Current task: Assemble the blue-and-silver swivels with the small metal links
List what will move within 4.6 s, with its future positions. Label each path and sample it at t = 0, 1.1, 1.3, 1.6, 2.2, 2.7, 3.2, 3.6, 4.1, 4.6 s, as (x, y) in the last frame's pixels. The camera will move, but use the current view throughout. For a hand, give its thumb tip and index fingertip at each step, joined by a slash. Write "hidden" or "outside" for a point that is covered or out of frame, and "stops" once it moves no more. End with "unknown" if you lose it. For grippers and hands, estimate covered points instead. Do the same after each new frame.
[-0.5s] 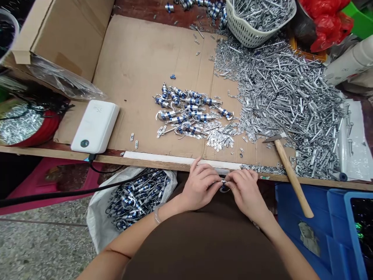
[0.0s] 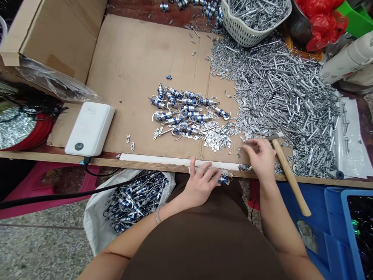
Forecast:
wooden-handled hammer: (288, 173) (288, 173) (288, 173) (288, 171) (273, 212) (287, 174) (290, 171) stops
left hand: (219, 179)/(221, 175) (220, 179)/(220, 180) (220, 180)/(221, 180) (220, 180)/(221, 180) (221, 180)/(220, 179) (220, 180)/(222, 179) (219, 179)/(223, 177) (221, 178)/(222, 166) (221, 178)/(221, 177) (220, 176)/(218, 178)
right hand: (241, 147)/(242, 145) (224, 172)/(223, 176) (223, 170)/(221, 174) (269, 141)/(279, 139) (235, 185)/(230, 177) (280, 149)/(284, 141) (229, 141)/(231, 142) (229, 173)/(226, 173) (229, 179)/(227, 174) (231, 177)/(226, 176)

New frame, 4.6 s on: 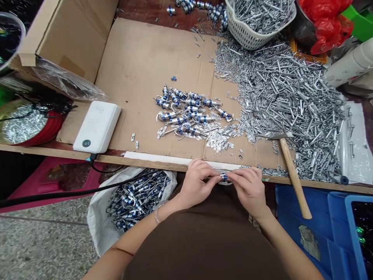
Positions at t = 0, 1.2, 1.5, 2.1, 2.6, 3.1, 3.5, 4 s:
wooden-handled hammer: (293, 174) (293, 174) (293, 174) (293, 174) (293, 174) (291, 175) (270, 216) (286, 188)
right hand: (232, 178)/(227, 176) (231, 147)/(231, 148) (251, 148)/(249, 147) (230, 173)/(227, 175) (248, 156)/(255, 153) (280, 151)/(280, 147) (238, 191)/(232, 179) (270, 165)/(269, 159)

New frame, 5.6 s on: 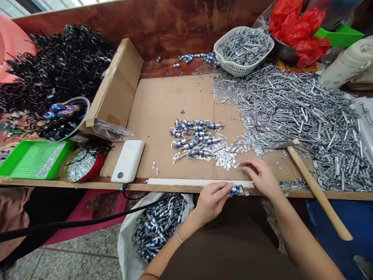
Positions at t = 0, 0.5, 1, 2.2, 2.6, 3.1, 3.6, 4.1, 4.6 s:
wooden-handled hammer: (314, 187) (314, 187) (314, 187) (314, 187) (314, 187) (314, 187) (314, 187) (304, 184) (278, 222)
blue-and-silver swivel: (236, 190) (234, 191) (235, 198) stops
left hand: (228, 194)/(235, 186) (229, 195)/(232, 190) (231, 202)/(236, 194) (231, 198)/(232, 194) (230, 199)/(232, 192) (230, 199)/(229, 198) stops
right hand: (242, 168)/(238, 165) (239, 190)/(240, 190) (243, 202)/(238, 207) (236, 192)/(237, 196) (233, 173)/(235, 171) (240, 187)/(238, 189) (231, 190)/(234, 192) (286, 165)/(288, 158) (253, 211)/(241, 191)

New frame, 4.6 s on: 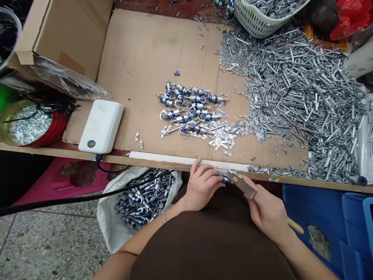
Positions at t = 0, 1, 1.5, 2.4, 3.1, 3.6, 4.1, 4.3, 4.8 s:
wooden-handled hammer: (269, 206) (295, 173) (295, 173) (295, 173) (295, 173) (295, 173) (295, 173) (296, 173) (275, 214)
left hand: (224, 181)/(221, 180) (222, 179)/(225, 170) (225, 176)/(222, 178) (222, 182)/(225, 175) (224, 181)/(225, 174) (224, 182)/(223, 176) (223, 182)/(227, 181) stops
right hand: (245, 194)/(237, 174) (229, 178)/(229, 180) (234, 178)/(233, 176) (230, 172)/(233, 171) (233, 175)/(229, 175) (230, 174)/(229, 175) (242, 165)/(245, 163) (280, 146)/(293, 143) (248, 194)/(242, 178)

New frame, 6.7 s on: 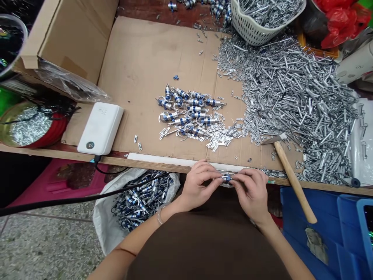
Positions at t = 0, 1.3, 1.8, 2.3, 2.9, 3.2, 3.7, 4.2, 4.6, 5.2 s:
wooden-handled hammer: (292, 177) (292, 177) (292, 177) (292, 177) (292, 177) (291, 179) (275, 216) (295, 191) (293, 181) (293, 181)
blue-and-silver swivel: (226, 178) (229, 181) (226, 181) (227, 180) (229, 181) (229, 181) (228, 182) (225, 183) (169, 190) hidden
left hand: (222, 179)/(223, 178) (225, 185)/(226, 175) (225, 183)/(223, 178) (222, 184)/(225, 182) (222, 182)/(225, 183) (223, 182)/(226, 183) (223, 183)/(225, 182) (219, 182)/(220, 181) (165, 195)/(167, 194) (204, 185)/(208, 181)
right hand: (235, 180)/(232, 178) (229, 144)/(229, 144) (229, 176)/(227, 178) (226, 173)/(227, 176) (236, 165)/(237, 164) (273, 149)/(278, 145) (242, 190)/(236, 178) (276, 156)/(280, 147) (245, 134)/(239, 131) (220, 131)/(221, 133)

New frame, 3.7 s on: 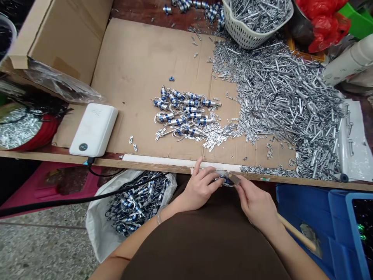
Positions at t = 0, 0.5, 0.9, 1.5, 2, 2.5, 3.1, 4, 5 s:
wooden-handled hammer: (271, 212) (290, 187) (287, 178) stops
blue-and-silver swivel: (226, 180) (222, 181) (167, 190) hidden hidden hidden hidden hidden hidden
blue-and-silver swivel: (207, 103) (207, 103) (207, 103) (207, 103) (207, 103) (207, 103) (217, 147) (214, 170) (224, 181)
bunch of small flat metal links: (214, 136) (214, 136) (214, 136) (213, 137) (223, 141) (227, 151) stops
left hand: (220, 181)/(223, 180) (216, 180)/(217, 179) (163, 195)/(165, 194) (202, 183)/(206, 179) (221, 161)/(220, 134) (221, 162)/(223, 146) (215, 165)/(216, 148) (210, 175)/(212, 169) (220, 183)/(223, 180)
right hand: (239, 188)/(233, 176) (272, 153)/(276, 145) (241, 133)/(236, 130) (217, 130)/(218, 133) (223, 133)/(230, 115) (233, 120)/(228, 117) (220, 156)/(219, 147) (247, 153)/(248, 153) (232, 184)/(230, 181)

